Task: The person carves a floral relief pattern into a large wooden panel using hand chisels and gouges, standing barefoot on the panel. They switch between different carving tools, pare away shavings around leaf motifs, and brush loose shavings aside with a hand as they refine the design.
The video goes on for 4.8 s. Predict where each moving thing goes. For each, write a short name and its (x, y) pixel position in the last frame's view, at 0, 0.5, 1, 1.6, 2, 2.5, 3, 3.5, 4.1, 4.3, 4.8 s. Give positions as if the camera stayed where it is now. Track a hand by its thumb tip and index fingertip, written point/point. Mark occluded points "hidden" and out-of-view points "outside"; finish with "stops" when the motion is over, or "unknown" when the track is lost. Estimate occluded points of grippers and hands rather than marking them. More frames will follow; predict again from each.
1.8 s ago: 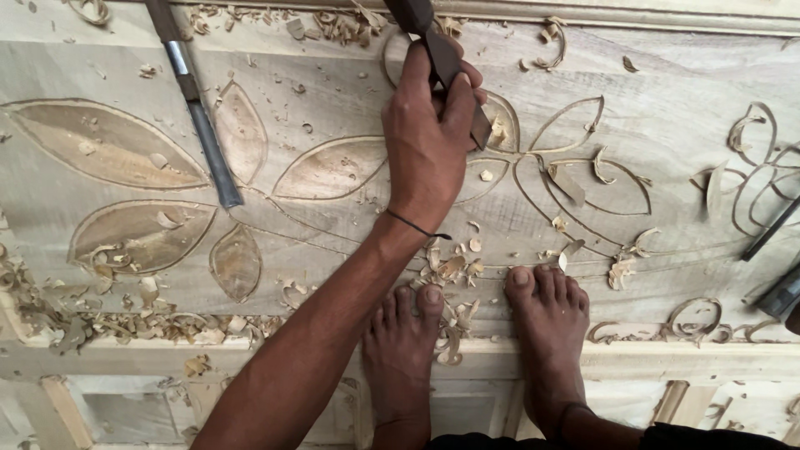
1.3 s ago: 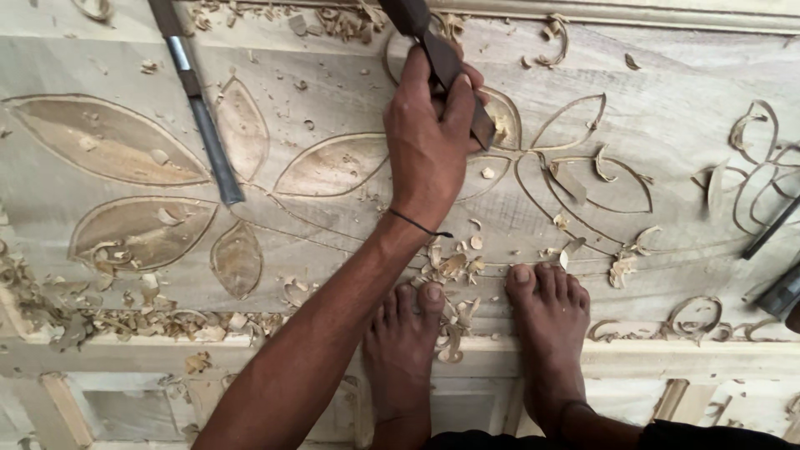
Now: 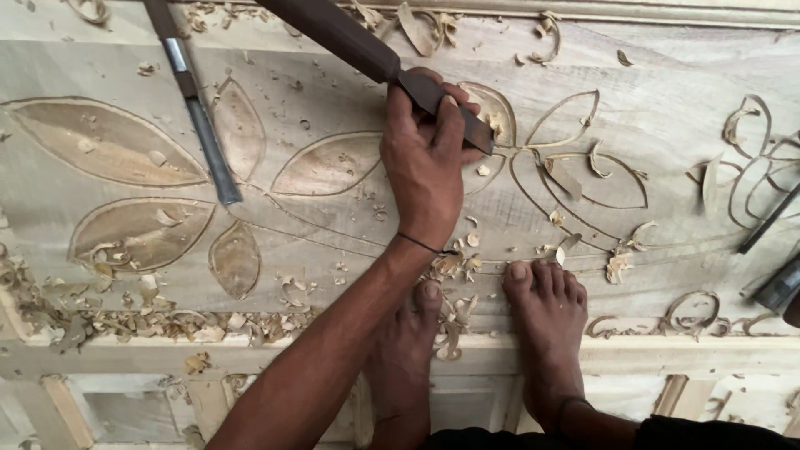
flat chisel with dark wooden handle: (372, 59) (376, 101) (373, 139) (389, 173) (401, 189) (319, 102) (377, 124) (367, 166) (418, 11) (425, 6) (416, 18)
wooden block mallet: hidden (176, 13) (257, 44) (262, 97) (311, 111) outside (674, 101) (667, 104) (676, 107) (678, 114) (693, 29)
left hand: (454, 102)/(444, 82) (461, 122)/(444, 105) (476, 141)/(445, 122) (494, 158)/(449, 137) (502, 165)/(458, 145) (435, 82)/(401, 65) (456, 98)/(467, 83) (447, 131)/(461, 110) (472, 55)/(469, 52) (470, 39)/(465, 44) (468, 47)/(461, 57)
right hand: (515, 300)/(511, 275) (517, 301)/(511, 273) (519, 294)/(511, 268) (515, 302)/(508, 257) (498, 297)/(501, 244) (602, 120)/(646, 3) (637, 132)/(693, 57) (634, 133)/(691, 55) (544, 247)/(558, 202) (514, 291)/(504, 269) (513, 298)/(507, 280)

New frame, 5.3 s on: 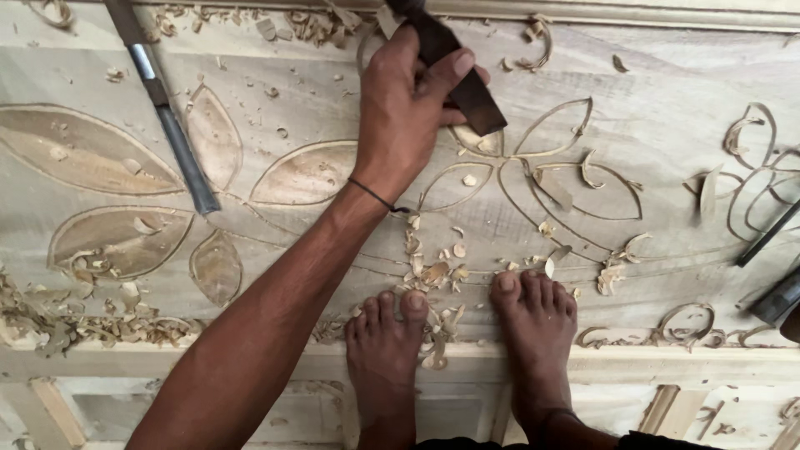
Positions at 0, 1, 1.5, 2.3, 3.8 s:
flat chisel with dark wooden handle: (419, 19) (484, 30) (534, 32) (575, 35) outside
left hand: (467, 52)/(458, 57) (505, 57)/(488, 53) (544, 70)/(529, 30) (566, 83)/(571, 31) (353, 22)/(362, 7)
right hand: (501, 297)/(502, 289) (507, 303)/(500, 285) (504, 298)/(501, 287) (505, 297)/(500, 278) (501, 283)/(495, 260)

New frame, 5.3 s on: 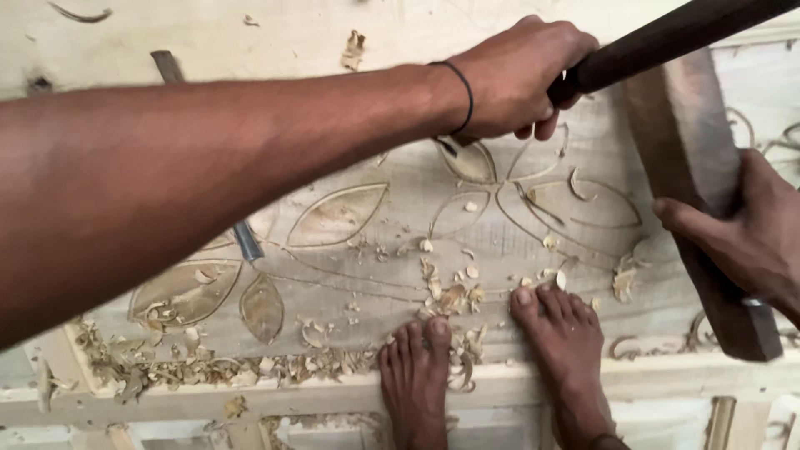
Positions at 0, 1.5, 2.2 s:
flat chisel with dark wooden handle: (612, 63) (612, 80) (592, 53)
left hand: (443, 343)/(426, 320) (457, 360)/(464, 326) (457, 360)/(466, 324)
right hand: (525, 314)/(519, 298) (565, 288)/(566, 303) (571, 285)/(571, 301)

